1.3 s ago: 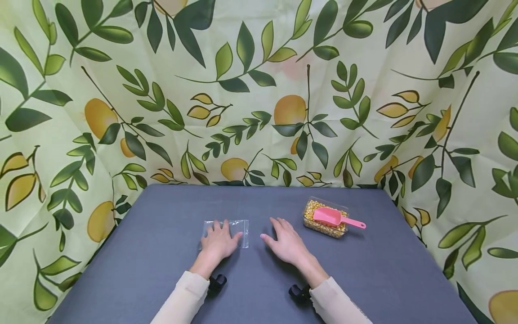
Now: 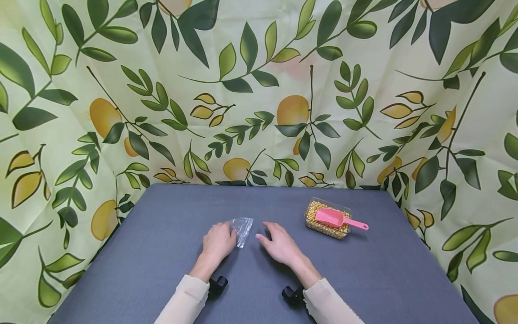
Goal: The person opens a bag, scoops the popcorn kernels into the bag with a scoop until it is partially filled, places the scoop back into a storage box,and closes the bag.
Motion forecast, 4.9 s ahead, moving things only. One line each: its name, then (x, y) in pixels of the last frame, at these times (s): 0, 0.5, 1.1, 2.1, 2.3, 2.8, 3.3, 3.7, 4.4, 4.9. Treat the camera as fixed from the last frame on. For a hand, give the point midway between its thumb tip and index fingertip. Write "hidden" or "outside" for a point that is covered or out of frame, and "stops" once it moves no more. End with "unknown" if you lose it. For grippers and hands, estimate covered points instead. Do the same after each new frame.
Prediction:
clear plastic zip bag: (239, 230) (244, 228) (250, 229) (256, 230) (257, 229) (260, 232) (259, 232) (259, 232) (262, 232) (263, 232)
left hand: (235, 231) (239, 229) (245, 231) (257, 228) (263, 230) (265, 232) stops

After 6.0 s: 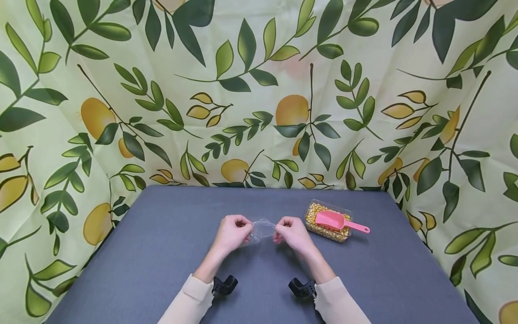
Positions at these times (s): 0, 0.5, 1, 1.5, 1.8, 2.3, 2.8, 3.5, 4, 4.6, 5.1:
left hand: (254, 229) (261, 230) (272, 237) (275, 237) (274, 238) (273, 235) (269, 233) (269, 233) (268, 232) stops
right hand: (279, 233) (279, 233) (278, 234) (278, 236) (277, 236) (277, 233) (279, 231) (265, 243) (268, 241) (267, 238) (267, 236)

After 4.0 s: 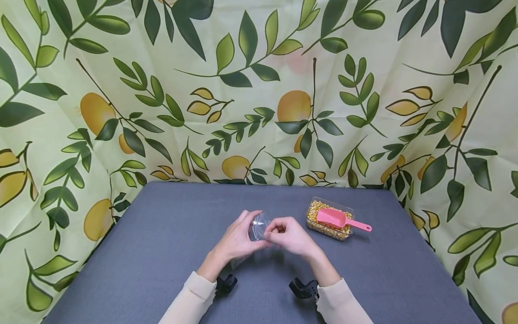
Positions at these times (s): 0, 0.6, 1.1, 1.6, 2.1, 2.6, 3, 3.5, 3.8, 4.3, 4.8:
right hand: (268, 239) (268, 236) (268, 234) (274, 230) (280, 232) (290, 233) (299, 230) (311, 224) (322, 220) (335, 218) (347, 217)

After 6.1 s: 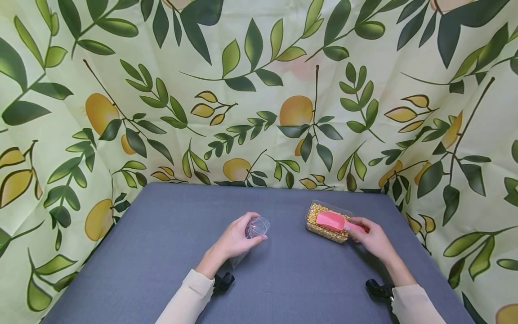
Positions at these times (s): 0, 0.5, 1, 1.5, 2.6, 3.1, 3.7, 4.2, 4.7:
pink plastic scoop: (338, 222) (338, 222) (340, 223) (348, 222) (357, 221) (355, 221) (348, 221) (346, 222) (343, 221)
right hand: (352, 226) (350, 227) (354, 226) (362, 224) (369, 223) (367, 222) (359, 222) (355, 225) (352, 225)

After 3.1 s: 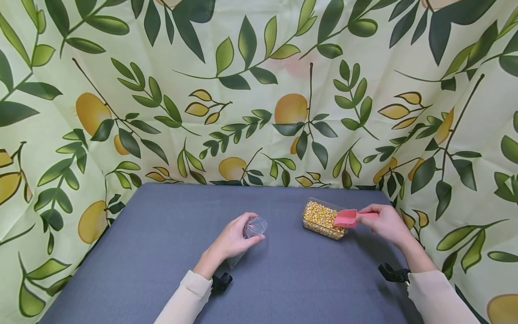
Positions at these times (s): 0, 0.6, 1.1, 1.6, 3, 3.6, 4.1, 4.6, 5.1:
pink plastic scoop: (350, 218) (344, 218) (341, 219) stops
right hand: (363, 218) (355, 219) (351, 221) (348, 222) (345, 223) (347, 224) (349, 224) stops

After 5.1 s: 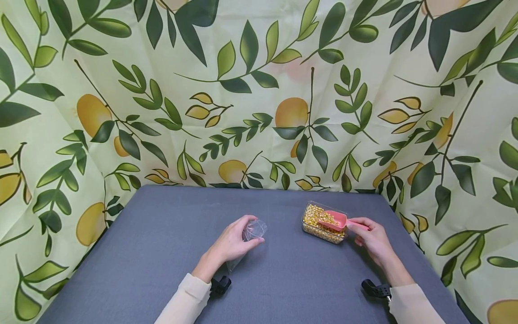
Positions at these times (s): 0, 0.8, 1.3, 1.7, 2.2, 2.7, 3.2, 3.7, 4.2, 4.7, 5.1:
pink plastic scoop: (339, 221) (339, 218) (336, 217) (330, 217) (324, 218) (316, 218) (310, 218) (304, 220) (298, 222) (295, 224) (292, 225)
scoopful of yellow popcorn kernels: (328, 219) (327, 215) (325, 215) (320, 215) (313, 217) (306, 217) (299, 218) (293, 220) (288, 222) (284, 224) (281, 226)
right hand: (352, 225) (353, 223) (351, 221) (346, 222) (339, 223) (331, 222) (325, 222) (319, 223) (313, 225) (308, 227) (305, 229)

